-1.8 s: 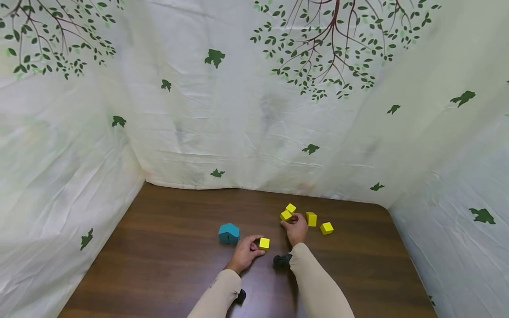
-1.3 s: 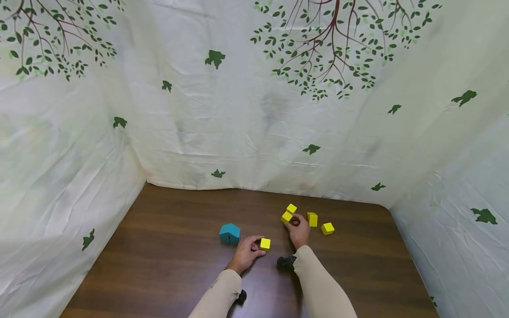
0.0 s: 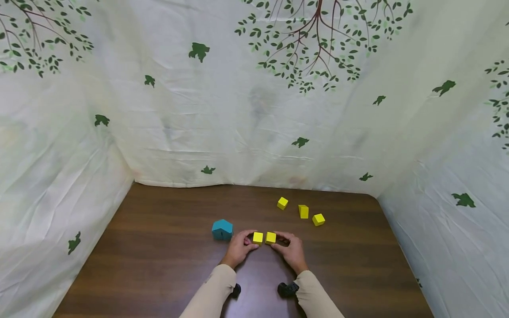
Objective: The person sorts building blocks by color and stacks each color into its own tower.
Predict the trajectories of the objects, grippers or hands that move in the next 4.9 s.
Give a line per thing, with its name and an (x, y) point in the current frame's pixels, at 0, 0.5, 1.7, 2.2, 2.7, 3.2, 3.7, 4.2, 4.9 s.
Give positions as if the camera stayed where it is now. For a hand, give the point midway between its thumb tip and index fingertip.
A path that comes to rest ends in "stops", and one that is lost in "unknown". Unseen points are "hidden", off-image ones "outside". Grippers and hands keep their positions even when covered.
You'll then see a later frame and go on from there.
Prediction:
yellow cube block: (282, 203) (282, 203) (282, 203) (282, 203) (282, 203) (281, 203) (281, 208) (283, 224) (270, 228)
right hand: (265, 238) (262, 239) (272, 232) (278, 213) (277, 205) (276, 205) (276, 209) (277, 224) (265, 228)

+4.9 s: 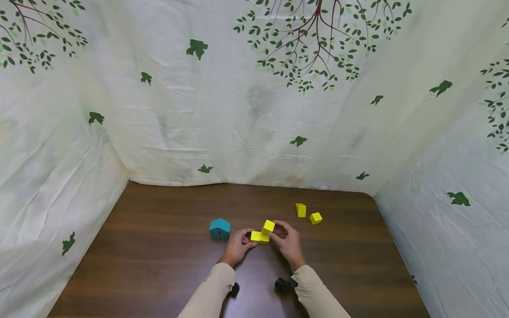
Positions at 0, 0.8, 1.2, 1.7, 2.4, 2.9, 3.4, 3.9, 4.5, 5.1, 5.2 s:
yellow cube block: (268, 227) (257, 233) stops
yellow cube block: (316, 218) (316, 218) (316, 218) (316, 218) (316, 218) (315, 217) (314, 218) (311, 223) (292, 231) (275, 236) (272, 235)
right hand: (263, 227) (251, 233) (251, 232) (254, 233) (311, 222) (308, 215) (308, 218) (303, 223) (285, 230) (268, 236) (266, 235)

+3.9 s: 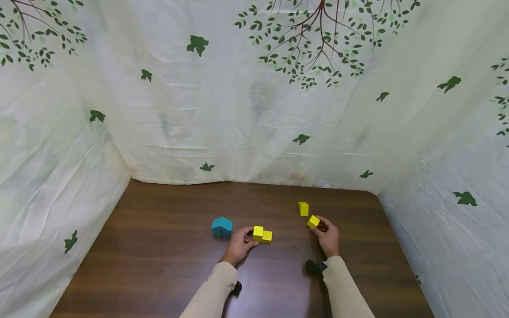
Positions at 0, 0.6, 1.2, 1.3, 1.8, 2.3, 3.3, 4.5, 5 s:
yellow cube block: (313, 222) (294, 230) (277, 235) (274, 234) (268, 233) stops
yellow triangular block: (304, 208) (304, 208) (304, 208) (304, 208) (304, 208) (304, 208) (303, 209) (301, 211) (298, 224)
right hand: (306, 222) (287, 229) (270, 234) (268, 234) (263, 232) (262, 232) (298, 210) (296, 212) (293, 224)

